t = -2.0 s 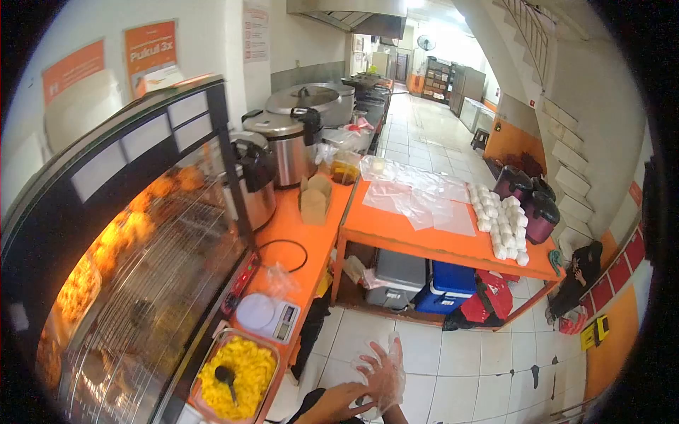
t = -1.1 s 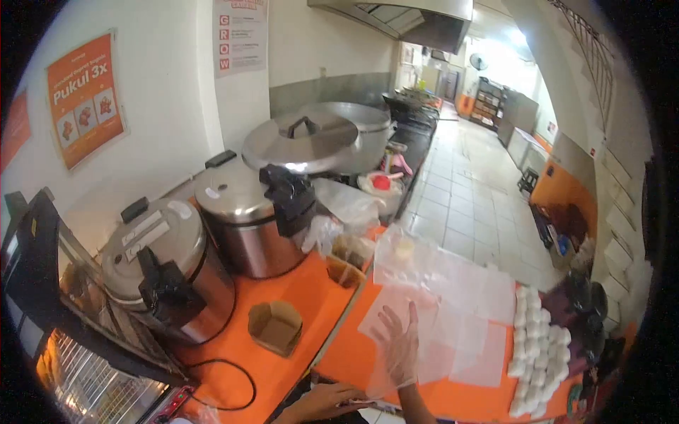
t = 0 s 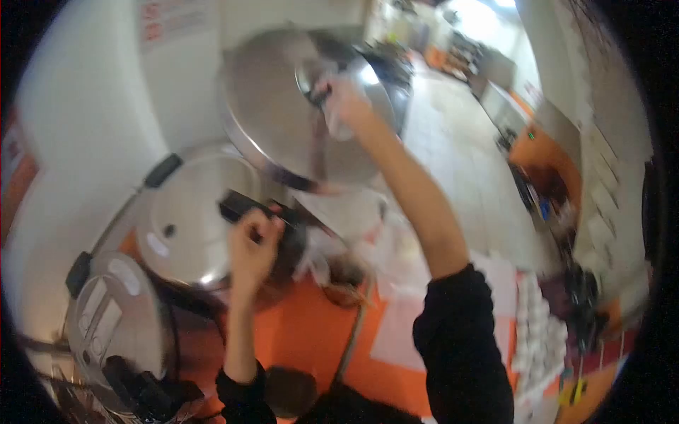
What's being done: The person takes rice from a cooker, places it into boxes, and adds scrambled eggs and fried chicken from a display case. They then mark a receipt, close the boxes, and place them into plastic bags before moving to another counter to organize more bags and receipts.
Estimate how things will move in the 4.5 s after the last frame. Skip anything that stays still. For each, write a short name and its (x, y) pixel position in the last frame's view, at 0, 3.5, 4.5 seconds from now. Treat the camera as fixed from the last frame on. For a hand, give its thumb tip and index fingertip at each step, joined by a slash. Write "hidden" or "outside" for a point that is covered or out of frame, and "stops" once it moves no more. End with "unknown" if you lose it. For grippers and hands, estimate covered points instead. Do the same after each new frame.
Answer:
round steel pot lid: (308, 108) hidden (441, 358)
hinged rice cooker lid: (204, 217) (178, 114) (183, 121)
left hand: (276, 224)/(259, 238) (161, 16)/(165, 15) (181, 29)/(181, 40)
right hand: (323, 101)/(323, 93) (180, 258)/(165, 238) (303, 326)/(281, 315)

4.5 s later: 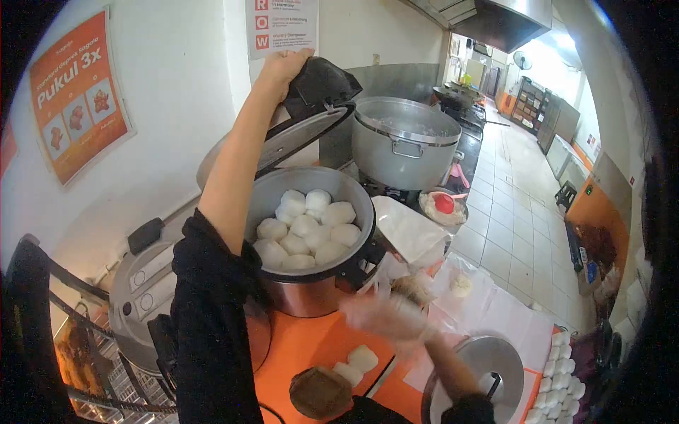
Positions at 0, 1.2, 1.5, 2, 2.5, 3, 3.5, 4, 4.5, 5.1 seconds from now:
hinged rice cooker lid: (292, 129) (231, 108) (235, 110) (228, 117) (228, 117) (228, 117) (228, 117) (228, 117) hidden hidden
wrapped white rice ball: (348, 373) (348, 373) (348, 373) (360, 400) (370, 423) outside outside outside hidden hidden
wrapped white rice ball: (363, 358) (363, 358) (363, 358) (363, 358) (363, 358) (359, 359) (382, 405) outside hidden hidden
left hand: (311, 50)/(307, 59) (173, 93)/(167, 87) (190, 101)/(174, 91) outside/(371, 411) outside/(361, 415) outside outside unknown
right hand: (362, 330)/(347, 315) (300, 198)/(283, 152) (407, 330)/(398, 298) (338, 407)/(333, 388) outside/(363, 422) (357, 375)/(355, 354) (385, 410)/(368, 397) outside unknown

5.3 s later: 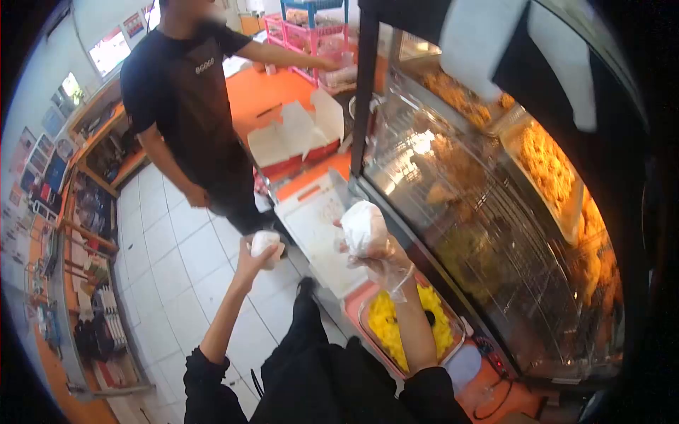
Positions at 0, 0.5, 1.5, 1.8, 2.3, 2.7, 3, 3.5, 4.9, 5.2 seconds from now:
wrapped white rice ball: (266, 247) (273, 139) hidden hidden hidden hidden hidden hidden hidden hidden
wrapped white rice ball: (363, 228) (322, 94) hidden hidden hidden hidden hidden hidden hidden hidden
sliding glass display door: (530, 270) hidden hidden hidden (541, 322) (536, 305) (506, 257) stops
left hand: (274, 247)/(257, 238) (279, 153)/(274, 133) (278, 140)/(274, 131) (336, 211)/(339, 205) (394, 275)/(398, 273) (386, 269)/(388, 265) (380, 272)/(382, 267) (358, 275)/(360, 272) (251, 165)/(247, 161) (262, 161)/(255, 160)
right hand: (370, 251)/(359, 210) (314, 96)/(330, 83) (319, 131)/(328, 123) (491, 284)/(519, 286) (559, 379)/(559, 384) (551, 368)/(552, 365) (562, 322)/(558, 316) (580, 316)/(581, 308) (266, 145)/(276, 146) (322, 227)/(313, 216)

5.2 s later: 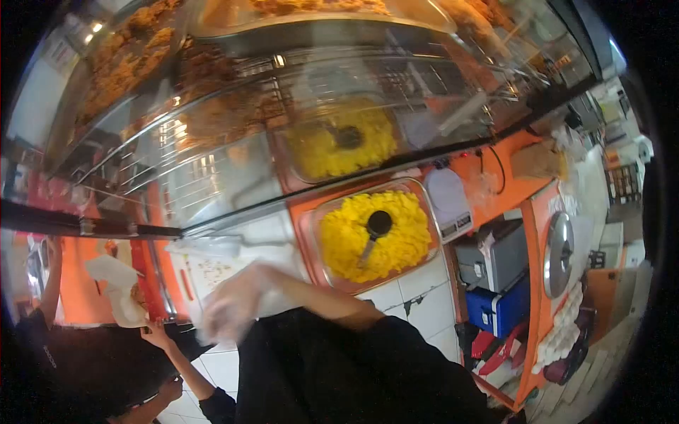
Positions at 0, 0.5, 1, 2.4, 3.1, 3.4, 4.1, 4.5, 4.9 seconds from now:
fried chicken piece: hidden hidden hidden (73, 251) (121, 243) (123, 245) (126, 251) stops
left hand: (144, 317)/(142, 321) (166, 330)/(166, 327) (201, 363)/(192, 361) (192, 360)/(187, 354) (151, 326)/(153, 326) (152, 325)/(154, 325) (150, 323)/(160, 323) (150, 319)/(160, 321) (149, 329)/(163, 329)
right hand: (229, 344)/(213, 339) (451, 74)/(449, 56) (492, 73)/(489, 58) (73, 263)/(62, 246) (108, 250)/(111, 246) (103, 247)/(105, 241) (151, 286)/(154, 281) (144, 301)/(158, 307) (183, 315)/(192, 311)

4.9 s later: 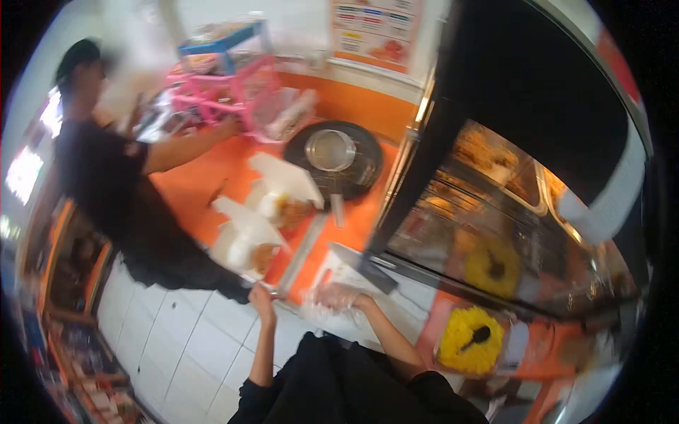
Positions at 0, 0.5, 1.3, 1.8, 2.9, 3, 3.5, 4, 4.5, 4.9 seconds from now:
black measuring scoop: (480, 336) (482, 329) (474, 339) (485, 338) (232, 222) (230, 220) (470, 320) (484, 357) (480, 359) (479, 360)
left hand: (256, 282)/(267, 292) (430, 342)/(419, 349) (444, 351)/(435, 350) (437, 352)/(428, 351) (245, 276)/(237, 275) (250, 275)/(241, 273) (381, 323)/(371, 332) (445, 355)/(434, 358) (439, 355)/(430, 357) (427, 355)/(421, 357)
right hand: (313, 301)/(315, 303) (482, 329)/(488, 332) (475, 346)/(485, 337) (485, 339)/(484, 344) (235, 235)/(227, 212) (232, 234)/(225, 209) (465, 328)/(475, 317) (482, 357)/(487, 356) (482, 357)/(488, 358) (489, 354)/(483, 357)

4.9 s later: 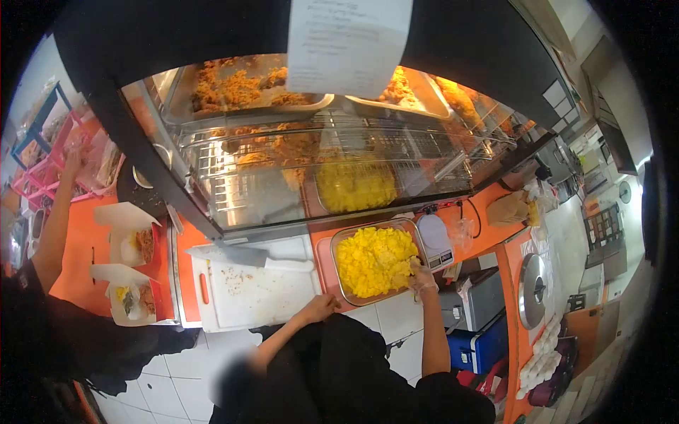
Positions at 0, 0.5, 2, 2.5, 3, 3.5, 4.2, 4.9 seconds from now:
sliding glass display door: (382, 154) (382, 154) (382, 154) (382, 154) (382, 154) (382, 154) (407, 142) (413, 137)
black measuring scoop: (408, 269) (409, 260) (114, 227) (213, 278) (383, 247) stops
left hand: (338, 300)/(336, 304) (330, 304)/(326, 309) (221, 346)/(230, 345) (232, 315)/(240, 318) (407, 294)/(395, 265) (372, 232)/(362, 227) (408, 415)/(416, 378) (356, 318)/(352, 309)
right hand: (410, 261)/(407, 266) (400, 263)/(407, 260) (117, 230)/(111, 221) (221, 285)/(206, 269) (389, 252)/(407, 229) (415, 301)/(415, 293) (469, 166)/(471, 164) (511, 169)/(512, 167)

